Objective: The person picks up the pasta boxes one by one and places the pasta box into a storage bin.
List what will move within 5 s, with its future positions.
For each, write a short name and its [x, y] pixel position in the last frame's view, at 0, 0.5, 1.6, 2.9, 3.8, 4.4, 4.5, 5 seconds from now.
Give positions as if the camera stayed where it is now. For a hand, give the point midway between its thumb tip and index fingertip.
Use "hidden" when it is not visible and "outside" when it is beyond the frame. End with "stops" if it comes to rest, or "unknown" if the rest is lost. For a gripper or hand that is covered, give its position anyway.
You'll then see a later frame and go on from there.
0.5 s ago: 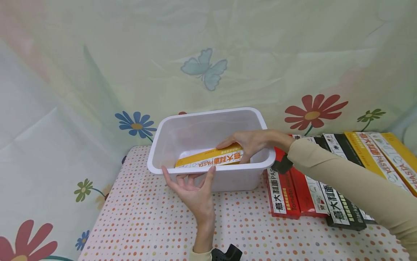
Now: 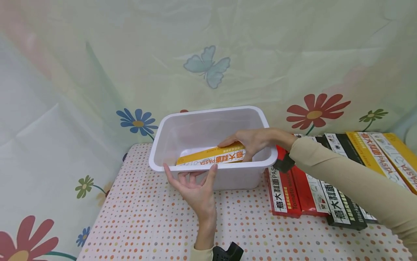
red pasta box: [283, 181] [283, 181] [283, 181] [283, 176] [280, 175] [278, 175] stops
right hand: [240, 156] [239, 156] [288, 135] [290, 200] [290, 193] [287, 193] stops

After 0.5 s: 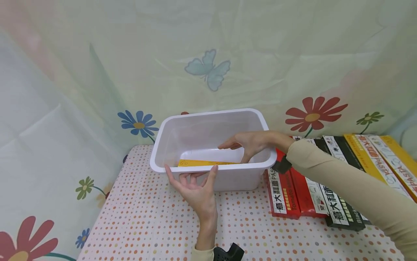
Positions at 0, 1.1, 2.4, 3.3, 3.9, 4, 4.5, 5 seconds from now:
red pasta box: [282, 182] [282, 182] [282, 177] [279, 176] [277, 176] [277, 176] [275, 175] [284, 164]
right hand: [238, 157] [286, 137] [289, 201] [288, 194] [285, 194] [285, 193] [285, 192] [295, 184]

